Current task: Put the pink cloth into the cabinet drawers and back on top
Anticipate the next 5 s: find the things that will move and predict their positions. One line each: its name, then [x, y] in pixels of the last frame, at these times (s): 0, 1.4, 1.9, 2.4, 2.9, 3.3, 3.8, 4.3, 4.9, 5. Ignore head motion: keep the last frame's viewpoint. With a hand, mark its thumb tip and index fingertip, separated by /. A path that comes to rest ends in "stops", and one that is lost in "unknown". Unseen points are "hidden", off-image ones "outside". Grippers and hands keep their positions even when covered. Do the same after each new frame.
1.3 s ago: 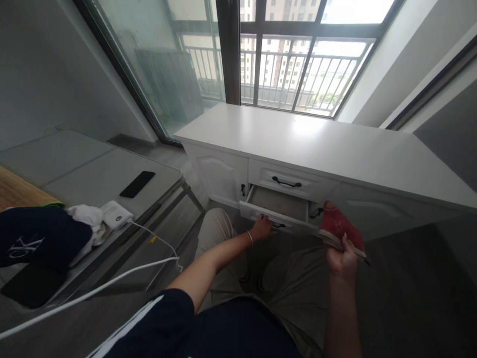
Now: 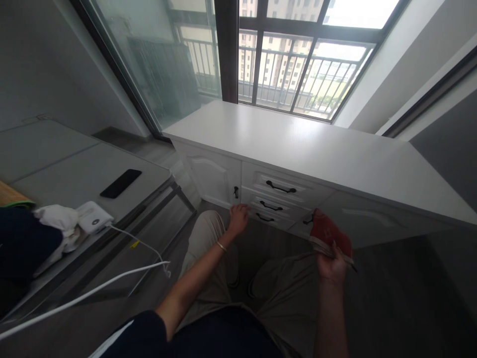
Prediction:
pink cloth: [330, 235] [301, 153] stops
left hand: [246, 214]/[251, 209] [217, 216]/[211, 210] stops
right hand: [332, 243]/[335, 236] [285, 162]/[291, 149] [288, 158]/[290, 150] [287, 160]/[291, 151] [306, 169]/[302, 163] [318, 233]/[313, 230] [310, 248]/[314, 244] stops

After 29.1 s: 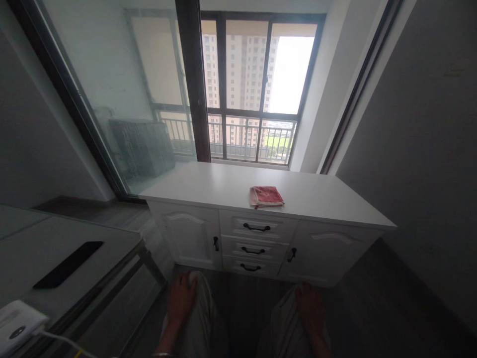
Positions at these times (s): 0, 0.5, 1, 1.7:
left hand: [194, 277]/[190, 272] [194, 277]/[190, 272] [206, 266]/[204, 256] [265, 231]/[261, 232]

